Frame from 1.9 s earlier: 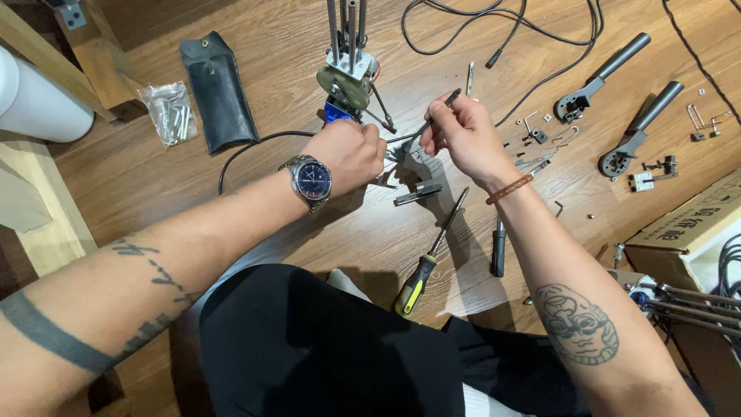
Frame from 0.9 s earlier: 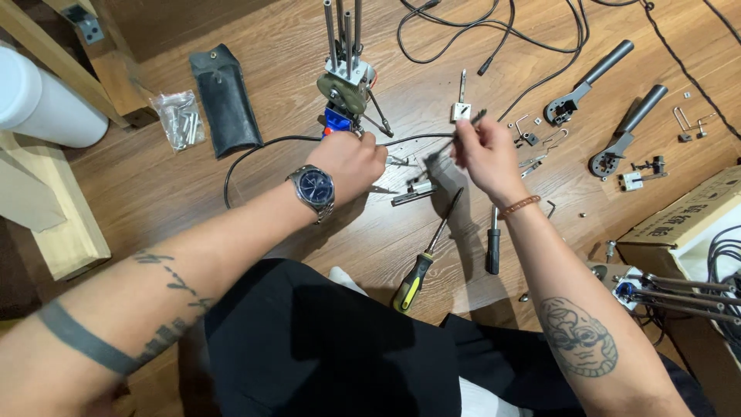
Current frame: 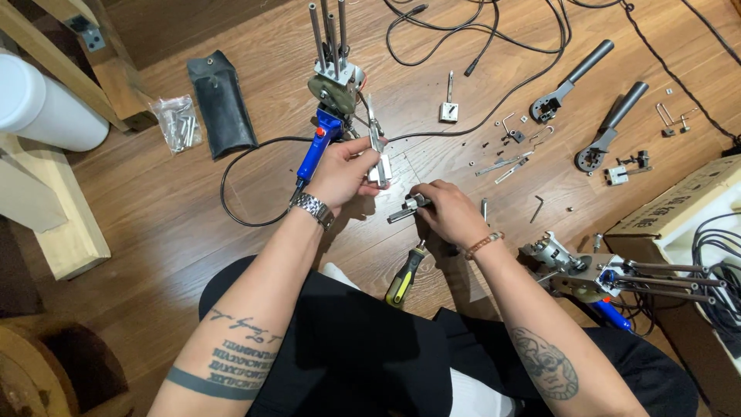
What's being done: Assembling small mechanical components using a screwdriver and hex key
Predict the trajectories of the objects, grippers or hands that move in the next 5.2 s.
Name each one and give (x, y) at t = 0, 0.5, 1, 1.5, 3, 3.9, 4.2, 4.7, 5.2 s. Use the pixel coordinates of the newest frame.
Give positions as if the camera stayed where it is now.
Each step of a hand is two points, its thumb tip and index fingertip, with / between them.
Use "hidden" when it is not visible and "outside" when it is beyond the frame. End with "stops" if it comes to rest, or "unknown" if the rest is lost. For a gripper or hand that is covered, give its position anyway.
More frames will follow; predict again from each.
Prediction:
silver metal block with long slotted rail: (377, 153) (429, 194) (445, 207) (439, 204) (418, 171) (422, 169) (424, 171) (428, 171) (433, 174)
small black cleaning brush: (439, 207) (450, 232) stops
black-handled screwdriver: (484, 213) (484, 213) (484, 213) (484, 213) (484, 213) (484, 213) (489, 211) (498, 208) (507, 205)
thin flat metal blade: hidden (433, 155) (496, 184) (471, 234) (473, 220) (470, 235) stops
left hand: (383, 158)/(386, 140) (433, 196)/(432, 174) (446, 207)/(450, 191) (439, 203)/(443, 189) (413, 172)/(416, 157) (416, 170)/(420, 154) (418, 171)/(422, 155) (422, 172)/(428, 155) (428, 177)/(432, 159)
right hand: (419, 212)/(411, 193) (456, 180)/(451, 171) (489, 199)/(485, 195) (471, 238)/(472, 240) (461, 234)/(459, 228) (497, 227)/(505, 213) (513, 218)/(526, 200) (515, 216)/(514, 219) (486, 195)/(484, 188)

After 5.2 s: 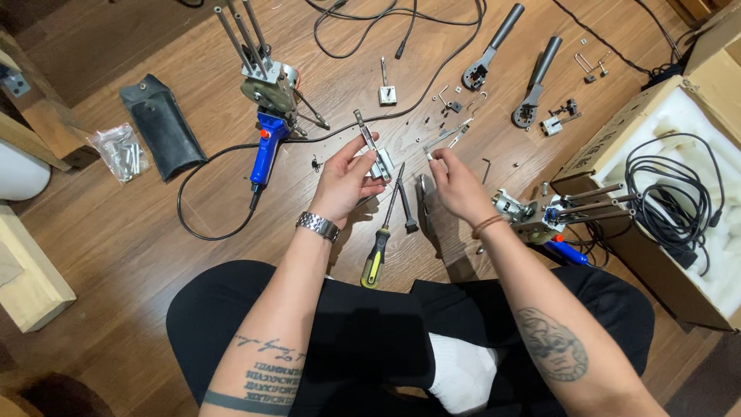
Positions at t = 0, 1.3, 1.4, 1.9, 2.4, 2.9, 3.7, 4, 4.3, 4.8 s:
silver metal block with long slotted rail: (375, 153) (381, 146) (381, 145) (383, 147) (382, 147) (371, 139) (348, 129) (346, 128) (344, 127) (340, 121)
black-handled screwdriver: (433, 161) (322, 170) (315, 171) hidden (368, 141) (416, 124) (380, 118) (380, 118) (363, 117) (376, 108)
left hand: (370, 156)/(372, 139) (377, 146)/(380, 128) (377, 147)/(381, 129) (377, 148)/(382, 130) (379, 148)/(383, 131) (366, 147)/(369, 127) (336, 134)/(352, 123) (335, 132)/(350, 121) (334, 132)/(348, 119) (330, 128)/(346, 117)
right hand: (428, 163)/(427, 158) (411, 159)/(420, 144) (409, 161)/(417, 150) (406, 160)/(416, 152) (420, 148)/(437, 141) (447, 136)/(455, 133) (391, 138)/(382, 130) (388, 140)/(382, 128) (376, 144)/(368, 134) (390, 137)/(384, 125)

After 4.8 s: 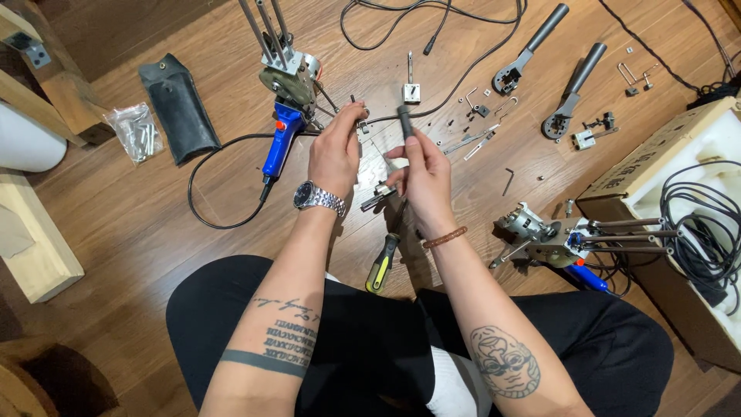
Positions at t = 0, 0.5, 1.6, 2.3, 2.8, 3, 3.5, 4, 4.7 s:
silver metal block with long slotted rail: (361, 119) (377, 122) (389, 126) (387, 132) (388, 134) (401, 137) (402, 139) (412, 143) (415, 147)
black-handled screwdriver: (406, 127) (455, 119) (463, 121) (459, 123) (459, 129) (474, 117) (471, 124) (477, 129) (479, 129)
left hand: (350, 126)/(368, 116) (373, 134)/(366, 117) (396, 130)/(388, 111) (392, 134)/(389, 115) (393, 139)/(392, 121) (406, 140)/(403, 120) (409, 142)/(407, 123) (420, 148)/(417, 129) (423, 151)/(421, 135)
right hand: (413, 141)/(407, 127) (453, 122)/(462, 104) (456, 117)/(467, 112) (451, 120)/(457, 114) (449, 135)/(451, 115) (472, 125)/(485, 85) (469, 127)/(470, 93) (464, 129)/(473, 102) (470, 125)/(478, 96)

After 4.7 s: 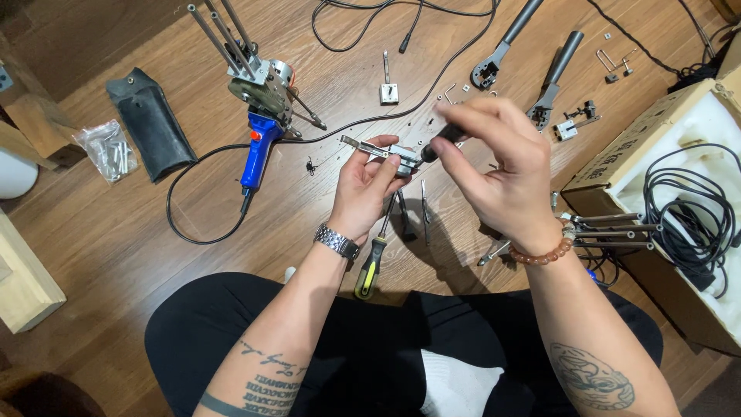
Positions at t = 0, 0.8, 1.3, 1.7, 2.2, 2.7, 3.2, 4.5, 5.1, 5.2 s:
silver metal block with long slotted rail: (389, 155) (393, 157) (394, 157) (394, 157) (395, 158) (394, 157) (394, 159) (405, 165) stops
black-handled screwdriver: (443, 141) (450, 141) (455, 139) (456, 140) (456, 137) (452, 143) (455, 143) (477, 179) (452, 191) (452, 192)
left hand: (397, 159)/(395, 142) (401, 161)/(399, 143) (403, 162)/(400, 145) (402, 162)/(402, 146) (404, 162)/(403, 146) (404, 163)/(403, 147) (403, 163)/(402, 148) (413, 171)/(417, 153) (420, 175)/(418, 165) (421, 175)/(419, 165)
right hand: (435, 137)/(440, 108) (434, 145)/(441, 114) (455, 140)/(456, 104) (460, 145)/(457, 110) (458, 137)/(467, 94) (444, 141)/(451, 115) (458, 141)/(452, 114) (442, 189)/(436, 174) (431, 207)/(439, 195) (433, 211)/(443, 192)

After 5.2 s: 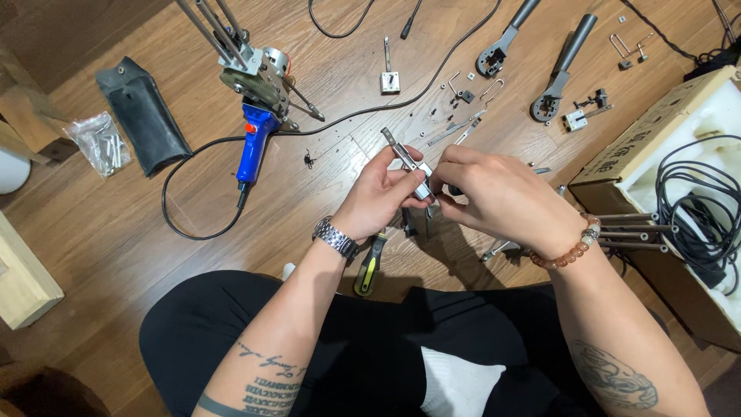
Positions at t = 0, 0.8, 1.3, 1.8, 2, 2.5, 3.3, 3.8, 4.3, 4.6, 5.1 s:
silver metal block with long slotted rail: (410, 166) (404, 160) stops
black-handled screwdriver: (456, 190) (491, 150) (482, 151) (470, 159) (454, 159) (458, 148) (458, 155) (455, 151) (450, 157) (474, 149) (456, 185)
left hand: (423, 172)/(421, 161) (410, 163)/(410, 149) (407, 159)/(402, 145) (411, 161)/(406, 149) (407, 160)/(403, 146) (410, 163)/(406, 149) (411, 162)/(407, 148) (415, 170)/(404, 149) (415, 172)/(400, 149) (415, 170)/(400, 148) (408, 167)/(406, 150)
right hand: (436, 210)/(446, 191) (487, 138)/(478, 125) (477, 139)/(477, 132) (450, 164)/(480, 137) (440, 167)/(452, 142) (452, 145)/(456, 108) (445, 157)/(449, 128) (455, 155)/(455, 118) (440, 159)/(444, 130) (473, 152)/(479, 115) (434, 188)/(422, 176)

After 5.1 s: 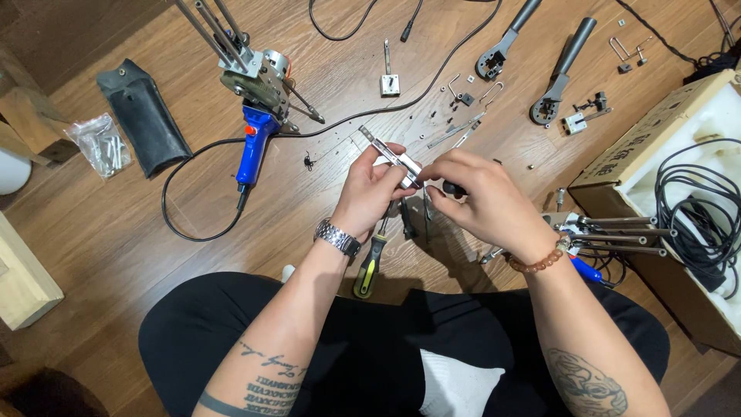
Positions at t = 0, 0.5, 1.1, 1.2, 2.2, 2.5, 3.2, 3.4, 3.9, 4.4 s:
silver metal block with long slotted rail: (397, 161) (405, 162) (393, 158) (391, 156) (379, 162) (388, 160) (404, 146) (408, 147) stops
black-handled screwdriver: (454, 188) (443, 187) (439, 193) (436, 193) (418, 221) (411, 232) (463, 192) stops
left hand: (406, 170)/(404, 152) (410, 173)/(415, 156) (396, 164)/(401, 149) (393, 162)/(399, 147) (381, 169)/(386, 151) (389, 165)/(395, 150) (404, 153)/(409, 135) (408, 154)/(413, 135) stops
right hand: (431, 190)/(419, 179) (425, 197)/(426, 191) (436, 205)/(448, 200) (433, 204)/(445, 197) (374, 299)/(371, 301) (388, 234)/(386, 227) (427, 178)/(434, 168) (430, 177)/(436, 170) stops

